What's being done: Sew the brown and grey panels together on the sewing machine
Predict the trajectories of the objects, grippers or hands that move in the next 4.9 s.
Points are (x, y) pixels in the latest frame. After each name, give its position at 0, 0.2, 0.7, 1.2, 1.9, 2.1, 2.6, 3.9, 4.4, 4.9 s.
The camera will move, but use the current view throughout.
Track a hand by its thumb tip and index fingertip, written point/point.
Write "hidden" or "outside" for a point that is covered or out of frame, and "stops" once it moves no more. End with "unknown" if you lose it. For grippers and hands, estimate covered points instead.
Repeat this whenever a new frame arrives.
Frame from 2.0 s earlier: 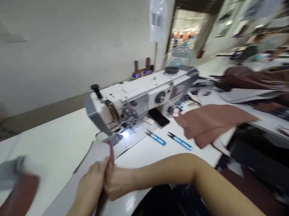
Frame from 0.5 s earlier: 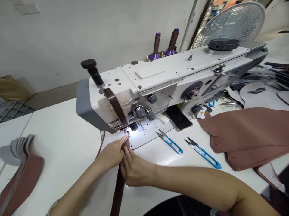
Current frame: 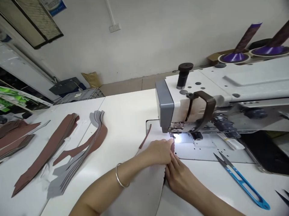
large brown and grey fabric panel: (147, 183) (147, 185) (151, 174) (152, 172) (152, 175) (152, 175) (152, 175) (155, 174) (155, 171) (156, 168)
left hand: (168, 155)/(173, 150) (169, 156)/(174, 149) (168, 152)/(174, 151) (172, 150)/(174, 145) (169, 153)/(173, 146) (170, 152)/(174, 145) (167, 152)/(173, 144) (169, 149)/(173, 141) (171, 149)/(174, 145) (170, 149)/(175, 149)
right hand: (169, 170)/(163, 161) (170, 169)/(163, 160) (169, 170)/(167, 161) (169, 166)/(167, 160) (169, 164)/(167, 159) (171, 161)/(168, 156) (172, 161)/(170, 158) (166, 163)/(168, 156) (168, 162)/(168, 156) (171, 159)/(170, 153)

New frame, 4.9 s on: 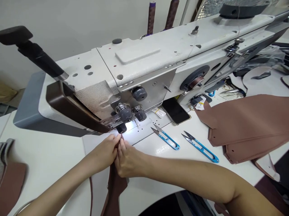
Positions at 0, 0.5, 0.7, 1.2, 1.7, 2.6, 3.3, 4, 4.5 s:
large brown and grey fabric panel: (102, 180) (102, 179) (102, 177) (93, 152) (90, 148) (94, 146) (94, 145) (93, 143) (92, 142)
left hand: (116, 147)/(122, 143) (115, 150)/(122, 140) (112, 152)/(120, 135) (111, 143)/(117, 133) (113, 142)/(118, 136) (116, 143)/(121, 144) (118, 139)/(120, 145) (111, 137)/(113, 141) (110, 139)/(114, 142)
right hand: (117, 157)/(116, 151) (117, 160)/(117, 156) (116, 160)/(117, 156) (121, 151)/(122, 151) (120, 149)/(119, 144) (116, 159)/(115, 149) (114, 162)/(113, 151) (115, 154)/(111, 144) (116, 155)/(111, 144)

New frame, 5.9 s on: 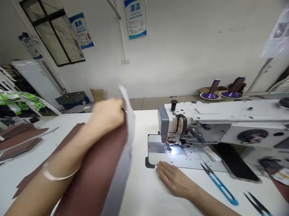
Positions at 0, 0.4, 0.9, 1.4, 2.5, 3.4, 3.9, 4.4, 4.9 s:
large brown and grey fabric panel: (99, 171) (127, 184) (134, 173) (130, 180) (160, 190) (166, 190) (165, 192) (167, 190) (167, 189)
narrow brown and grey fabric strip: (52, 157) (52, 157) (54, 150) (65, 115) (152, 174) (159, 169) (157, 170) (163, 170) (165, 171)
left hand: (119, 112)/(120, 112) (142, 147)/(143, 143) (64, 154)/(62, 153) (76, 123)/(76, 125) (161, 155)/(164, 149) (166, 155)/(168, 150) (160, 161)/(166, 155) (167, 158)/(169, 151) (167, 160)/(171, 154)
right hand: (163, 177)/(157, 170) (144, 173)/(142, 167) (156, 167)/(146, 163) (153, 170)/(147, 163) (167, 171)/(165, 164) (173, 168)/(170, 163) (174, 173)/(172, 170) (173, 168)/(170, 162) (172, 169)/(169, 161)

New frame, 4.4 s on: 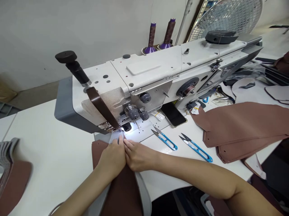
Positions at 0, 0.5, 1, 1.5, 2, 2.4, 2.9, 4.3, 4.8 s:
large brown and grey fabric panel: (123, 189) (123, 188) (123, 189) (123, 192) (121, 193) (122, 194) (118, 190) (108, 184) (107, 183)
narrow brown and grey fabric strip: (100, 195) (105, 193) (107, 195) (109, 194) (108, 194) (107, 192) (108, 180) (114, 138) (112, 137)
left hand: (118, 148)/(120, 136) (118, 152)/(123, 138) (118, 152)/(123, 138) (118, 151)/(124, 139) (118, 157)/(123, 142) (118, 152)/(122, 139) (118, 149)/(122, 137) (115, 146)/(122, 136) (113, 146)/(121, 137)
right hand: (125, 157)/(122, 150) (125, 159)/(120, 150) (126, 164)/(122, 157) (125, 167)/(124, 163) (126, 168)/(124, 162) (126, 164)/(124, 159) (126, 160)/(125, 158) (124, 155)/(123, 151) (124, 154)/(122, 148)

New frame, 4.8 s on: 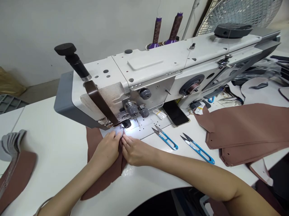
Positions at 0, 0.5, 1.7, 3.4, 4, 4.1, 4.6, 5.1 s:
large brown and grey fabric panel: (106, 177) (97, 151) (90, 137) (79, 128) (72, 148) (55, 168) (69, 194) (74, 202)
narrow brown and grey fabric strip: (112, 133) (106, 132) (120, 132) (77, 111) (75, 119) (74, 133) (97, 147) (103, 165)
left hand: (113, 142)/(121, 134) (119, 139)/(124, 141) (118, 140)/(120, 135) unknown
right hand: (124, 151)/(122, 145) (124, 151)/(121, 145) (121, 152)/(118, 145) (119, 153)/(110, 145) (119, 153)/(110, 150) (111, 159)/(104, 153) (117, 174)/(113, 166) (120, 191)/(117, 183)

